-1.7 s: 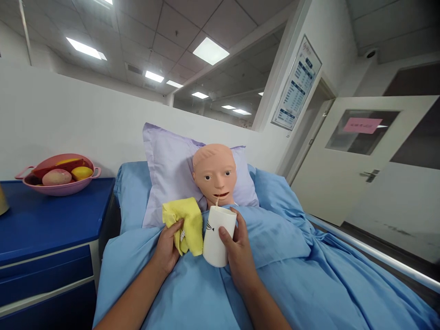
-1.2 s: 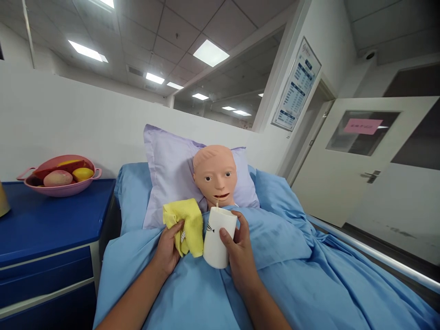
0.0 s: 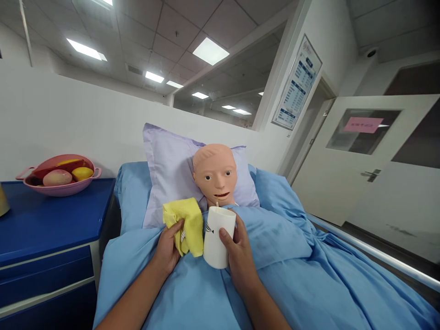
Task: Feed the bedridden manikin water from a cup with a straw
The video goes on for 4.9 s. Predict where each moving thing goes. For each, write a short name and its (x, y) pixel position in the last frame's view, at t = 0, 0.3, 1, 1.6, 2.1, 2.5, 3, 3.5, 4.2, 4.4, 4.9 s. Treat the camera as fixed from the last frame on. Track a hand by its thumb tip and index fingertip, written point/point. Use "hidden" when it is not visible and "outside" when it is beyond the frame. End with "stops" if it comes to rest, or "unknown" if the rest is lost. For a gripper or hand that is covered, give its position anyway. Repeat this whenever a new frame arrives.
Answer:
white cup with straw: (219, 237) (217, 239) (215, 241) (216, 244) (234, 240) (234, 240) (232, 243) (233, 240) (230, 240) (228, 243) (220, 247)
yellow cloth: (186, 225) (185, 224) (185, 224) (185, 224) (201, 196) (223, 198) (236, 201) (226, 207) (225, 207) (211, 214) (188, 225)
left hand: (186, 220)/(188, 216) (186, 220)/(188, 216) (186, 220)/(190, 215) (186, 220)/(190, 215) (205, 199)/(203, 197) (226, 211)/(235, 203) (227, 209)/(244, 199) (225, 218)/(235, 211) (221, 217)/(232, 209) (205, 215)/(212, 206) (191, 220)/(192, 216)
right hand: (220, 225)/(225, 211) (218, 227)/(219, 211) (216, 229)/(215, 212) (214, 233)/(219, 214) (239, 226)/(248, 220) (241, 225)/(246, 219) (241, 226)/(246, 219) (241, 224)/(245, 219) (237, 225)/(242, 218) (231, 228)/(237, 217) (219, 233)/(223, 216)

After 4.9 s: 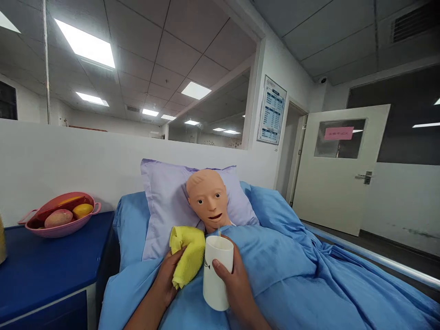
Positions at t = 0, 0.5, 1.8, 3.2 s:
white cup with straw: (218, 272) (219, 268) (217, 266) (233, 259)
yellow cloth: (187, 253) (186, 255) (187, 256) (187, 238)
left hand: (189, 247)/(191, 242) (187, 248)/(189, 243) (186, 249)/(187, 243) (187, 232)/(182, 229)
right hand: (214, 256)/(219, 239) (219, 250)/(223, 238) (218, 250)/(223, 236) (233, 244)/(244, 234)

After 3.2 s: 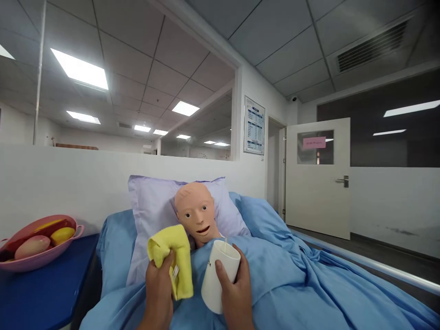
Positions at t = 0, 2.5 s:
white cup with straw: (220, 276) (157, 288)
yellow cloth: (173, 257) outside
left hand: (174, 250)/(169, 247) outside
right hand: (219, 258)/(231, 247) (150, 273)/(167, 267)

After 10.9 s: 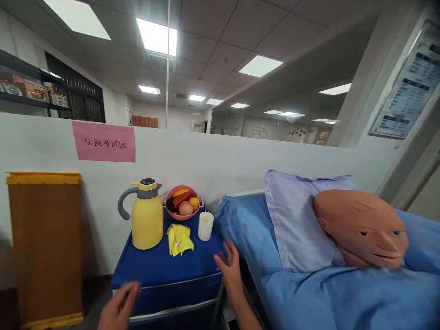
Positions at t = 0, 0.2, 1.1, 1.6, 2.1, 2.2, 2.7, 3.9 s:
white cup with straw: (206, 226) (206, 226) (197, 254) outside outside outside outside hidden
yellow thermos jug: (146, 216) (146, 216) (126, 223) (51, 264) hidden hidden outside hidden
left hand: (133, 278)/(134, 276) (116, 233)/(109, 225) (122, 186)/(131, 171) (86, 153)/(105, 118) unknown
right hand: (218, 256)/(227, 243) (201, 232)/(217, 223) (188, 250)/(200, 241) outside/(190, 302) unknown

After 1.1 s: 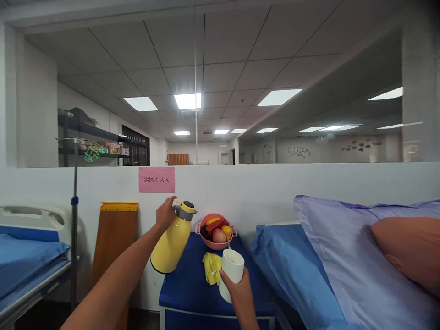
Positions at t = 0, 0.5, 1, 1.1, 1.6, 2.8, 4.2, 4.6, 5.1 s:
white cup with straw: (231, 274) (223, 323) outside outside outside outside outside outside outside
yellow thermos jug: (173, 239) (148, 245) (132, 261) (136, 270) (155, 270) (134, 284) (140, 301) (145, 313) (163, 318)
left hand: (171, 209)/(176, 198) (167, 188)/(174, 171) (195, 192)/(224, 176) (197, 203)/(229, 189) (211, 232)/(233, 233) (224, 255)/(246, 266) (220, 269)/(252, 305) (201, 282)/outside (201, 290)/(230, 329)
right hand: (223, 267)/(234, 263) (212, 316)/(224, 295) outside/(237, 310) outside/(233, 314) outside outside outside outside outside

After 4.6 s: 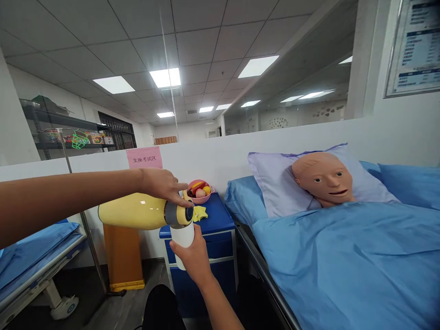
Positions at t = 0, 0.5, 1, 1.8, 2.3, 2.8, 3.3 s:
white cup with straw: (183, 243) (186, 249) (194, 249) (199, 245) (206, 243) (205, 239) (202, 241)
yellow thermos jug: (142, 212) (156, 217) (161, 220) (174, 215) (181, 197) (177, 196) (175, 196)
left hand: (169, 191)/(189, 206) (173, 202)/(188, 214) (175, 197)/(193, 206) (176, 189)/(190, 186) (170, 176)/(172, 168) (166, 179)/(167, 173) (165, 182)/(166, 177)
right hand: (172, 243)/(184, 228) (178, 248)/(188, 235) (184, 248)/(193, 236) (192, 248)/(199, 233) (201, 245)/(207, 233) (200, 241)/(206, 230) (197, 241)/(203, 232)

